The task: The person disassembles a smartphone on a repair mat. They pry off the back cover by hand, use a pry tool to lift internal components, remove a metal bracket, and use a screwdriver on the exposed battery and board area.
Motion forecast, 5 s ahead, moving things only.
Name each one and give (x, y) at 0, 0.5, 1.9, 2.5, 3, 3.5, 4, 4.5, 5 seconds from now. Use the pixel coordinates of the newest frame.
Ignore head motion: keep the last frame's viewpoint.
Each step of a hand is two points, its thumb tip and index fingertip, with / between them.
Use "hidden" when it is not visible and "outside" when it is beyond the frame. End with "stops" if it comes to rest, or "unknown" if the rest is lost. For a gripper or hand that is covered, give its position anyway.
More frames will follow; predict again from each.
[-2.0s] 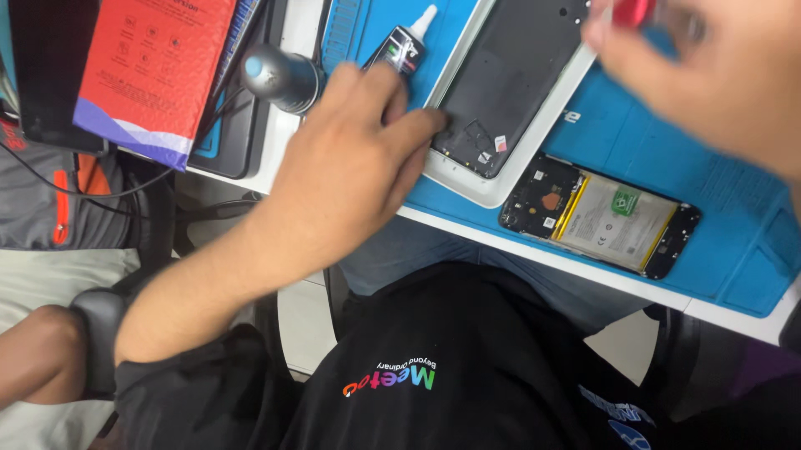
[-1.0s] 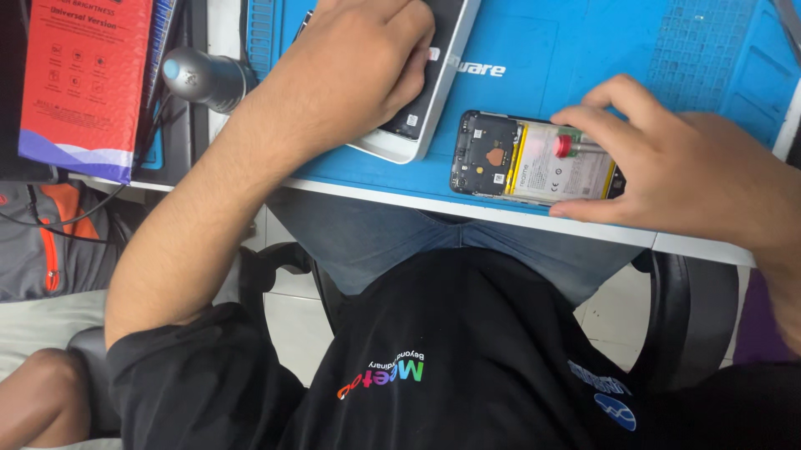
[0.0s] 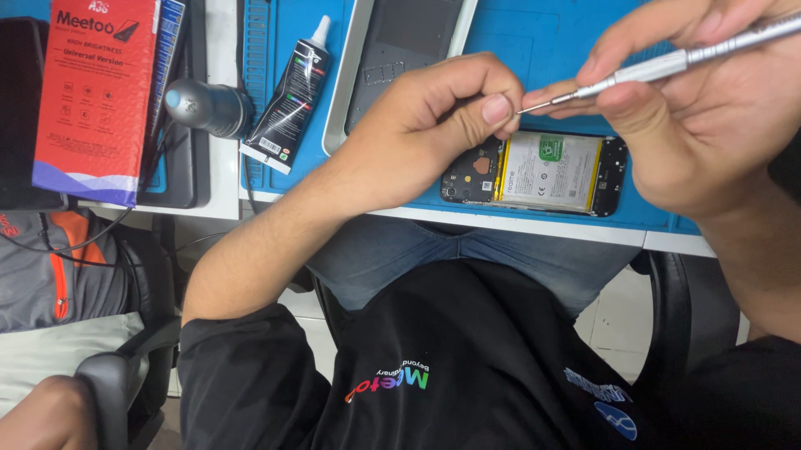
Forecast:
silver precision screwdriver with red cap: (663, 66) (665, 68) (530, 123) (554, 123) (535, 126) (535, 105) (594, 101) (542, 111) (503, 89)
left hand: (506, 110)/(504, 132) (507, 109)/(499, 128) (463, 151)/(486, 129) (377, 128)/(381, 110) (388, 111)/(392, 95) (431, 129)/(431, 90) (467, 156)/(459, 103) (456, 133)/(465, 91) (484, 150)/(479, 65)
right hand: (608, 85)/(589, 85) (616, 88)/(599, 79) (507, 144)/(543, 88) (553, 133)/(567, 87) (543, 118)/(550, 89) (527, 112)/(543, 57) (539, 117)/(552, 79) (518, 120)/(580, 59) (491, 103)/(522, 52)

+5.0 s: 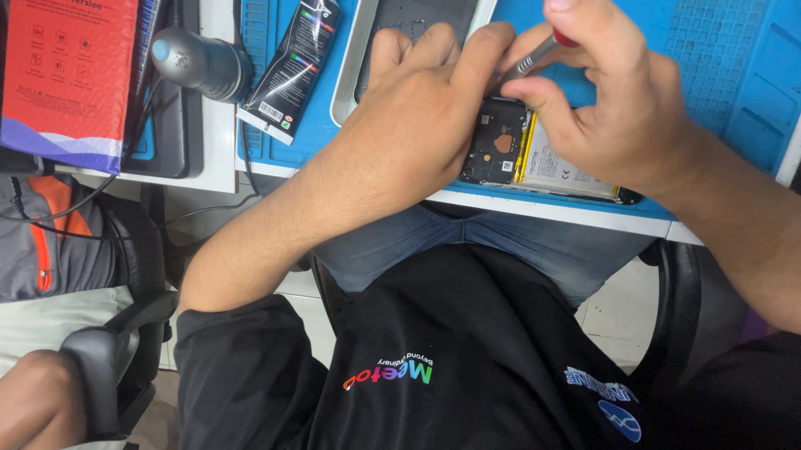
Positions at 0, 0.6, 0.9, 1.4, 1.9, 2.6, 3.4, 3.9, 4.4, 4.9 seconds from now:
silver precision screwdriver with red cap: (528, 61) (523, 63) (527, 61) (513, 69) (523, 58) (643, 50) (536, 117) (504, 148) hidden hidden
left hand: (501, 129)/(506, 31) (374, 96)/(377, 89) (363, 75)/(366, 68) (381, 74)/(378, 57) (394, 91)/(379, 82) (451, 101)/(466, 104) (432, 173)/(479, 147) (432, 184)/(474, 156) unknown
right hand: (512, 77)/(557, 17) (513, 84)/(514, 37) (523, 59)/(498, 43) (498, 79)/(494, 50) (507, 87)/(505, 22) (581, 70)/(585, 39) (513, 147)/(527, 69) (494, 185)/(494, 126) (512, 184)/(485, 154) (506, 187)/(476, 178)

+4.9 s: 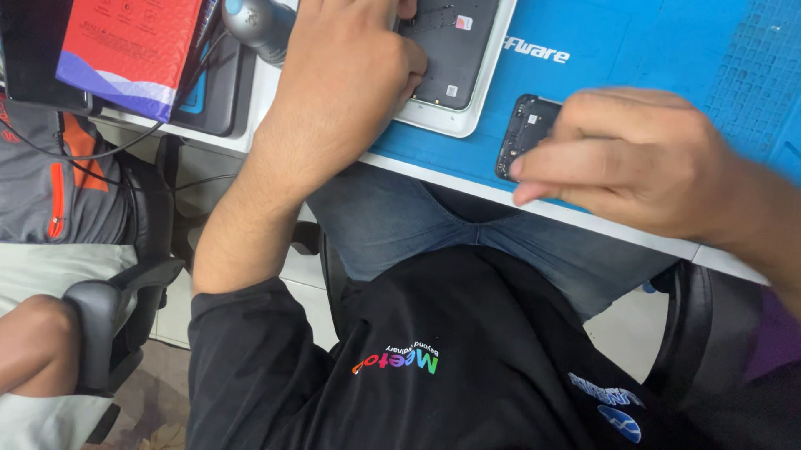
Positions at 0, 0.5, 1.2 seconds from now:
left hand: (404, 86)/(406, 73) (425, 28)/(426, 15) (511, 123)/(505, 110)
right hand: (535, 189)/(509, 175) (545, 174)/(505, 175) (623, 86)/(620, 65)

